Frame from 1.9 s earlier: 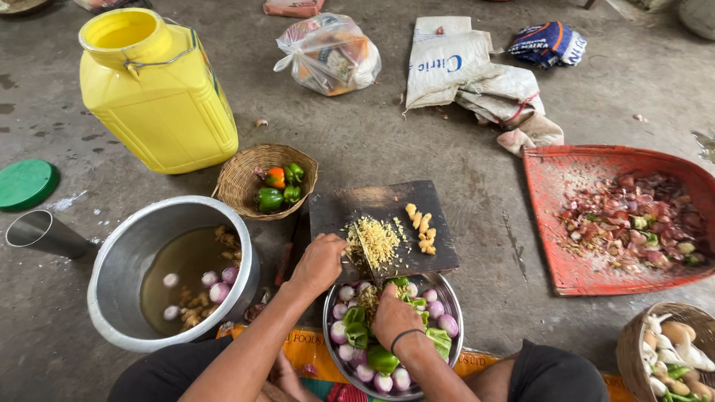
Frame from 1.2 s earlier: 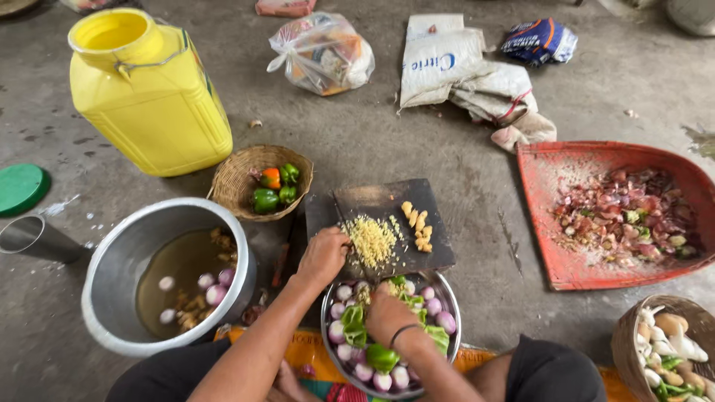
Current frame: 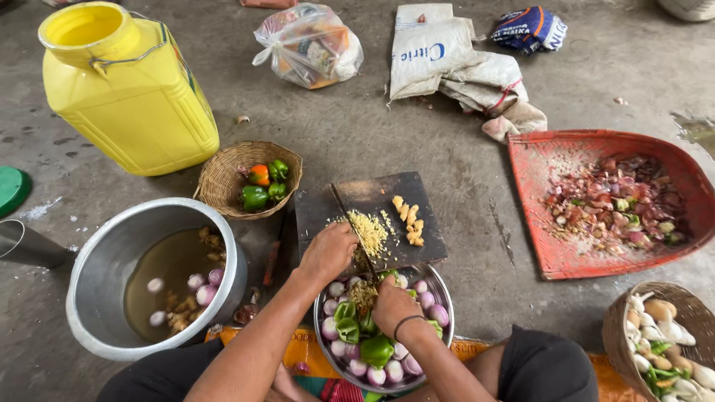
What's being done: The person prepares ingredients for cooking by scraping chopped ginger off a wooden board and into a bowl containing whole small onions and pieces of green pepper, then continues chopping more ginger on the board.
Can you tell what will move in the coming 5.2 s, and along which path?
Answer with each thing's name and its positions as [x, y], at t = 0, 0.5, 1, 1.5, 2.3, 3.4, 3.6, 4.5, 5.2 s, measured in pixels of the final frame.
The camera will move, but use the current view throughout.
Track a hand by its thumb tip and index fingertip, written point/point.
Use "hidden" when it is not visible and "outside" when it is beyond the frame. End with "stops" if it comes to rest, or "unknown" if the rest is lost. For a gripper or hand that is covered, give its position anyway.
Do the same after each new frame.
long knife with red handle: [357, 237] [373, 237] [373, 246] [355, 245] [340, 247] [349, 245] [346, 251] [415, 236] [452, 284]
pile of finely chopped ginger: [366, 233] [363, 237] [360, 243] [358, 240] [358, 240] [358, 240] [358, 240] [373, 248] [413, 319]
left hand: [352, 246]/[351, 247] [345, 228]/[348, 221] [344, 230]/[353, 223] [335, 238]/[339, 234] [327, 247]/[330, 249] [336, 257]/[339, 246] [334, 250]/[338, 246] [370, 232]/[369, 214] [397, 301]/[406, 280]
right hand: [383, 303]/[391, 290] [399, 291]/[402, 285] [391, 293]/[399, 295] [378, 296]/[390, 287] [364, 307]/[372, 294] [374, 304]/[381, 291] [370, 309]/[377, 294] [423, 299]/[439, 296] [428, 342]/[438, 329]

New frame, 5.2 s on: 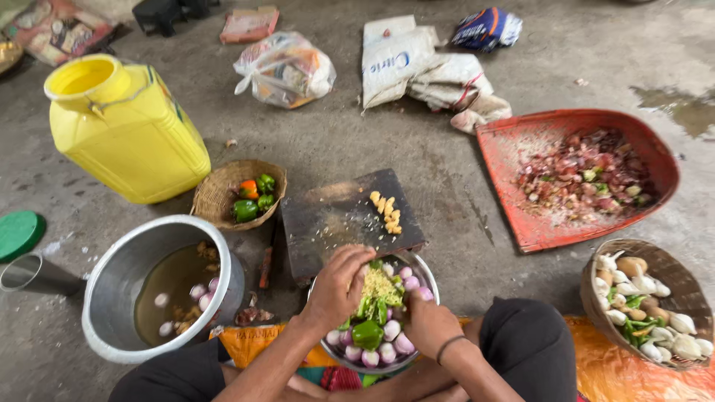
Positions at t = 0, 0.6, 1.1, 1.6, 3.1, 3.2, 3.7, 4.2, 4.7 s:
long knife with red handle: [417, 257] [455, 300] [387, 260] [418, 229] [370, 233] [366, 230] stops
peeled ginger piece: [389, 207] [389, 207] [389, 207] [389, 207] [370, 243] stops
left hand: [364, 273]/[371, 254] [382, 280]/[391, 275] [359, 284]/[358, 275] [376, 291]/[374, 277] [357, 238]/[365, 233] stops
right hand: [404, 314]/[414, 302] [495, 331]/[492, 303] [413, 307]/[426, 303] [429, 283]/[442, 290] [404, 272]/[411, 266] [400, 269]/[404, 263] [403, 272]/[408, 264] [400, 266]/[406, 263] [396, 273]/[400, 255]

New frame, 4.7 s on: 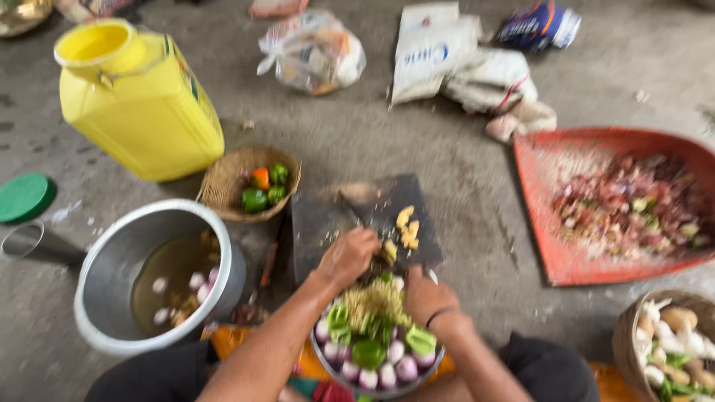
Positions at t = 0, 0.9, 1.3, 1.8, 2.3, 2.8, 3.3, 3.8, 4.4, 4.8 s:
long knife with red handle: [378, 239] [376, 233] [371, 236] [372, 235] [369, 241] [415, 219] [410, 230] [371, 243] stops
peeled ginger piece: [404, 216] [404, 216] [404, 216] [404, 216] [404, 216] [402, 217] [380, 228] [373, 235] stops
left hand: [368, 246]/[376, 243] [363, 246]/[371, 242] [364, 242]/[368, 236] [364, 245]/[370, 240] [366, 245]/[370, 242] [394, 220]/[392, 210] [370, 225]/[370, 223] [360, 249]/[366, 244] stops
right hand: [409, 289]/[416, 269] [408, 287]/[416, 275] [406, 291]/[411, 280] [401, 292]/[412, 273] [398, 296]/[408, 286] [422, 275]/[433, 273] [425, 287]/[435, 284] [407, 296]/[416, 287] [403, 299]/[409, 283] [396, 306]/[407, 290]

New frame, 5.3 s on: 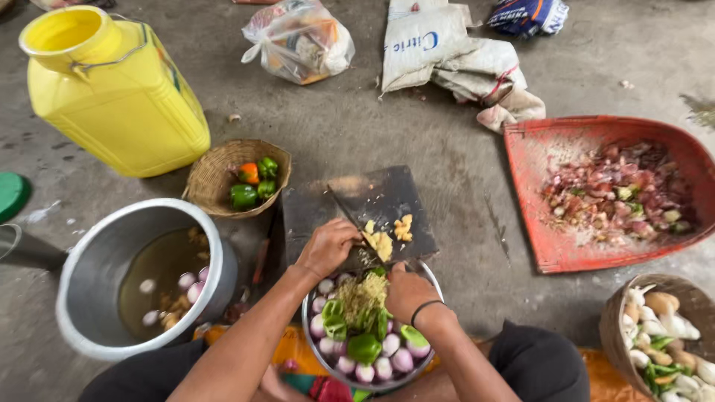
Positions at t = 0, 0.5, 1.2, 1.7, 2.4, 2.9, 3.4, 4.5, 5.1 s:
long knife with red handle: [362, 237] [360, 246] [398, 243] [380, 230] [380, 235] [377, 223] [374, 232] [373, 231] [369, 236]
peeled ginger piece: [368, 232] [368, 242] [373, 234] [376, 231] [380, 227] [379, 216] [371, 233] stops
left hand: [348, 247]/[356, 245] [348, 241]/[355, 241] [377, 259]/[377, 248] [378, 246]/[379, 241] [367, 246]/[376, 242] [363, 236]/[371, 238] [350, 240]/[359, 233] [359, 235]/[365, 236] [359, 238]/[365, 237]
right hand: [393, 293]/[401, 281] [385, 303]/[395, 287] [424, 302]/[434, 293] [407, 292]/[415, 279] [412, 286]/[417, 274] [402, 295]/[411, 270] [397, 295]/[407, 280] [396, 302]/[404, 287] [392, 294]/[400, 276]

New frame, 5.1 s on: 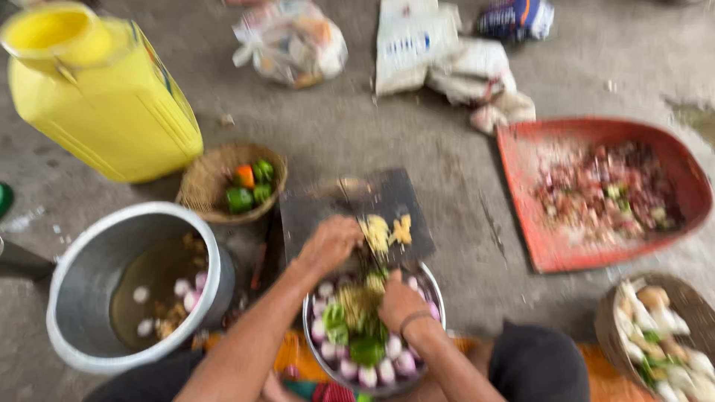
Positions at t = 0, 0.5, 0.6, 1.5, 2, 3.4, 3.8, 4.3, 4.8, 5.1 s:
long knife with red handle: [366, 238] [361, 230] [363, 235] [361, 237] [403, 219] [357, 236] [354, 234] [355, 245] [358, 242] [354, 265]
left hand: [357, 240]/[363, 239] [352, 238]/[358, 239] [350, 235]/[356, 235] [351, 242]/[361, 240] [371, 223]/[386, 219] [344, 244]/[350, 244] [348, 251]/[349, 247] [347, 249]/[347, 243] [332, 247]/[333, 240] [348, 234]/[348, 224]
right hand: [391, 295]/[398, 278] [384, 295]/[393, 277] [381, 302]/[390, 286] [381, 298]/[389, 285] [407, 277]/[418, 279] [387, 299]/[393, 282] [387, 303]/[395, 285] [379, 299]/[387, 285] [377, 293]/[388, 281] [368, 305]/[377, 294]

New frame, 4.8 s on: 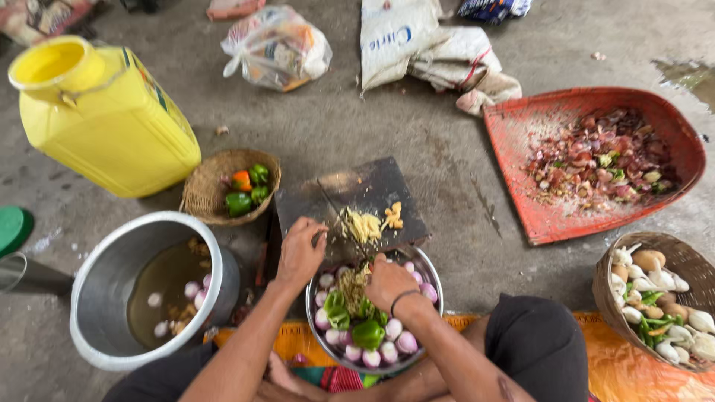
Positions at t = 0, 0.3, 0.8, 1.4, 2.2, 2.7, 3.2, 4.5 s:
long knife with red handle: [349, 231] [348, 254] [358, 259] [359, 255] [351, 238] [346, 234] [345, 229] [340, 232]
knobby peeled ginger piece: [393, 217] [393, 217] [401, 208] [348, 212] [340, 236] [340, 238] [341, 234] [336, 231]
left hand: [323, 238]/[324, 231] [336, 223]/[336, 214] [401, 222]/[401, 195] [351, 220]/[346, 206] [335, 237]/[339, 225] [332, 237]/[336, 226] [332, 239]/[335, 229] [325, 224]/[329, 222]
right hand: [371, 278]/[381, 267] [364, 291]/[373, 281] [369, 295]/[381, 288] [369, 288]/[380, 283] [379, 279]/[385, 276] [374, 278]/[384, 268] [373, 274]/[381, 269] [366, 275]/[371, 264]

